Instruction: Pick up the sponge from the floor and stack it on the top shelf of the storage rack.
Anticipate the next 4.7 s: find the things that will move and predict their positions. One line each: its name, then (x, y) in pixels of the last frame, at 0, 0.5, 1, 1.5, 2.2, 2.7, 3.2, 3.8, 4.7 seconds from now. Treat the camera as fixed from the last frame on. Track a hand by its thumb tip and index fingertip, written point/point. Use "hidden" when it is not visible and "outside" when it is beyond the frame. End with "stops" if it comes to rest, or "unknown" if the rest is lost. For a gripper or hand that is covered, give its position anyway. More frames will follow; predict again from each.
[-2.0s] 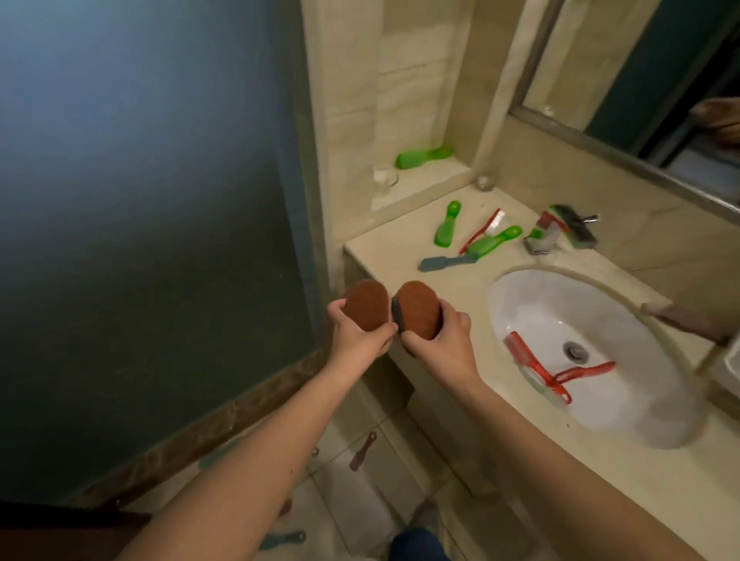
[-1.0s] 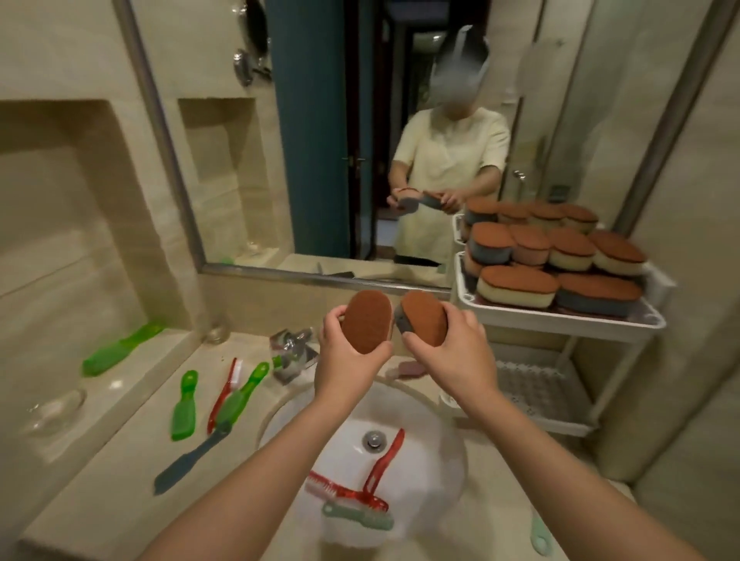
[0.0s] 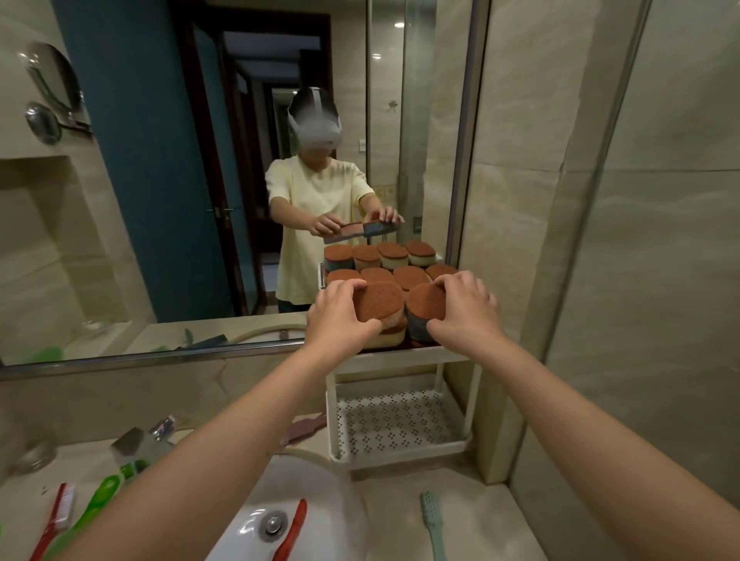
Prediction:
left hand: (379, 317)/(365, 280) (376, 315)/(377, 289) (370, 323)/(380, 298) (270, 381)/(280, 352) outside unknown
right hand: (431, 322)/(435, 279) (447, 314)/(430, 284) (439, 325)/(429, 290) (320, 378)/(304, 334) outside unknown

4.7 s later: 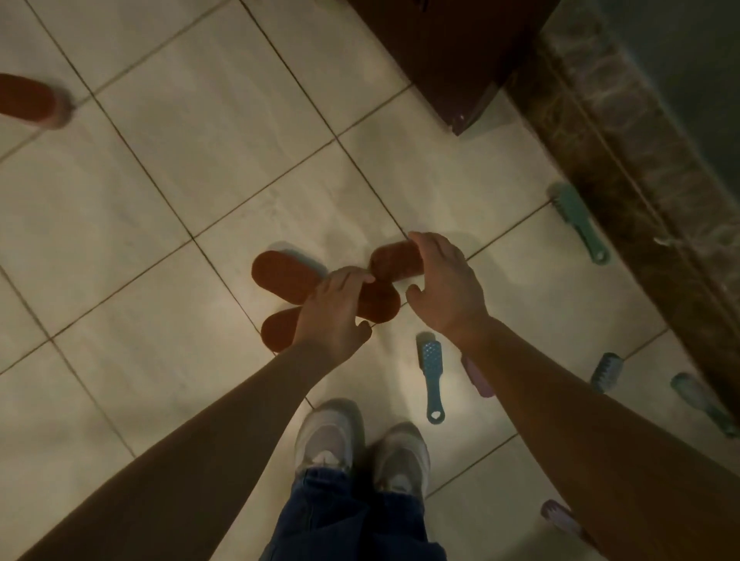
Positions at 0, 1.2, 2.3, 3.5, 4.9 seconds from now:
brown-topped dark grey oval sponge: (375, 300) (390, 345) hidden hidden hidden
worn brown-topped grey oval sponge: (397, 260) (534, 361) hidden hidden hidden
left hand: (371, 325)/(372, 278) (449, 403)/(335, 328) unknown
right hand: (408, 283)/(414, 230) (465, 406)/(545, 339) unknown

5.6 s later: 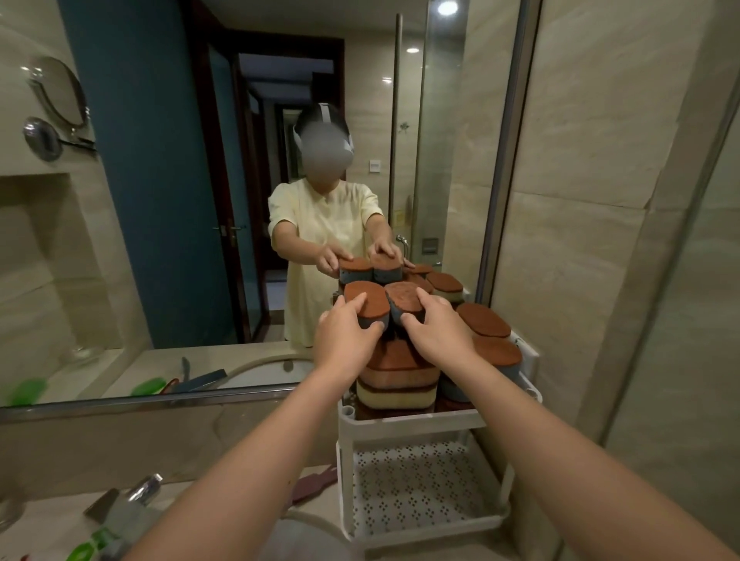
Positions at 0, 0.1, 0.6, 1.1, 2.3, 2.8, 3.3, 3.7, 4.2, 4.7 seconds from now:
left hand: (380, 317)/(361, 287) (380, 317)/(361, 289) (371, 322)/(355, 292) (183, 519)/(180, 492) unknown
right hand: (404, 310)/(419, 284) (403, 313)/(419, 290) (397, 320)/(405, 285) (250, 510)/(236, 456) unknown

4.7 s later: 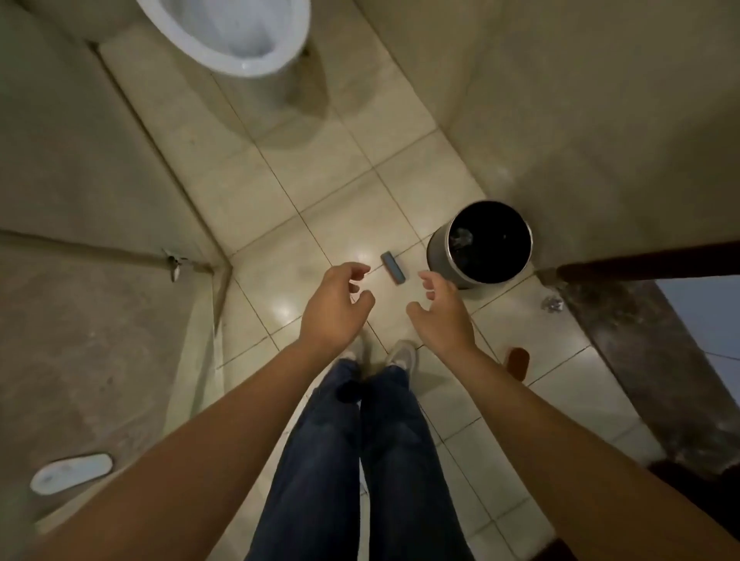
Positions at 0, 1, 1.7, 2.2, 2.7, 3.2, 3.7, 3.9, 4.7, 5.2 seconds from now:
brown-topped blue oval sponge: (393, 267) (392, 263) (457, 325) (491, 347) (487, 350) (538, 389) outside outside hidden hidden
brown-topped pink oval sponge: (517, 363) (517, 363) (517, 363) (517, 363) (512, 362) (557, 411) outside outside hidden hidden
left hand: (365, 290)/(368, 267) (375, 277)/(376, 267) (453, 319)/(451, 314) (492, 338)/(491, 333) (487, 340)/(490, 338) (555, 379)/(540, 371) outside/(727, 494) outside unknown
right hand: (412, 301)/(419, 272) (387, 271)/(400, 260) (456, 337)/(454, 331) (501, 361)/(518, 361) (497, 362)/(523, 359) (540, 409)/(574, 412) outside outside unknown

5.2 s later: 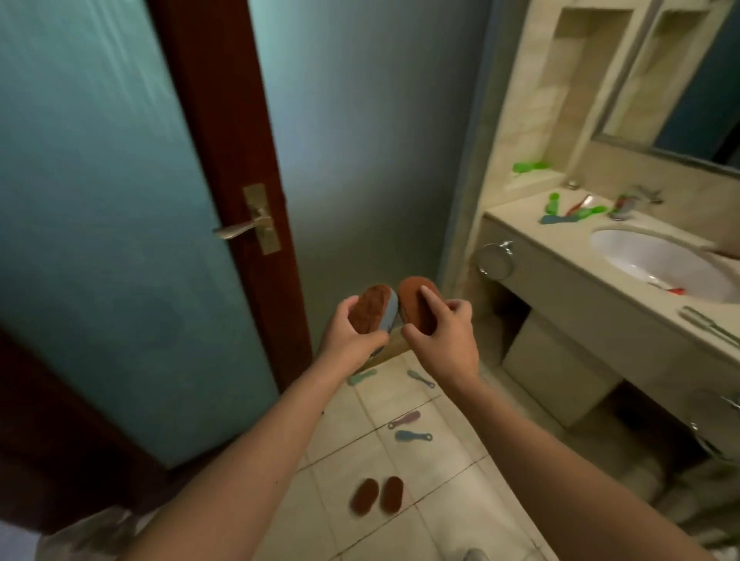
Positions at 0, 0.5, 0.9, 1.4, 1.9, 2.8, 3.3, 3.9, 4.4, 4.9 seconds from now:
brown-topped blue oval sponge: (375, 312) (507, 240) (614, 203) outside outside outside outside outside outside hidden
brown-topped pink oval sponge: (419, 304) (556, 234) (664, 200) outside outside outside outside outside outside hidden
left hand: (389, 332)/(359, 294) (525, 251)/(499, 223) (628, 213)/(616, 185) outside outside outside outside outside outside (605, 156)/(607, 145)
right hand: (402, 319)/(425, 283) (545, 244)/(564, 218) (651, 212)/(674, 186) outside outside outside outside outside outside (621, 164)/(621, 144)

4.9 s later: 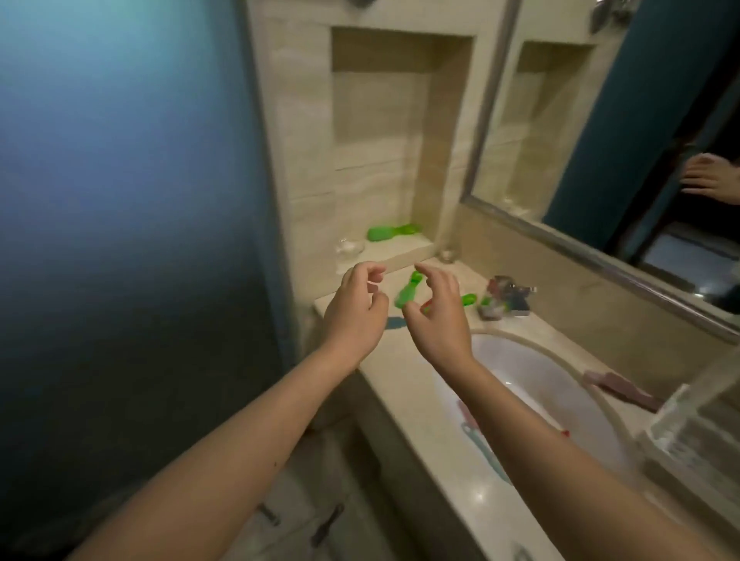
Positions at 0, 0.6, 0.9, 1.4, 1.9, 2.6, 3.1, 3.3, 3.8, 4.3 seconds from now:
left hand: (378, 292)/(384, 269) (108, 453)/(109, 428) outside outside outside outside outside outside outside outside
right hand: (410, 304)/(415, 265) (155, 450)/(165, 403) (48, 534)/(59, 476) outside outside outside outside outside outside outside

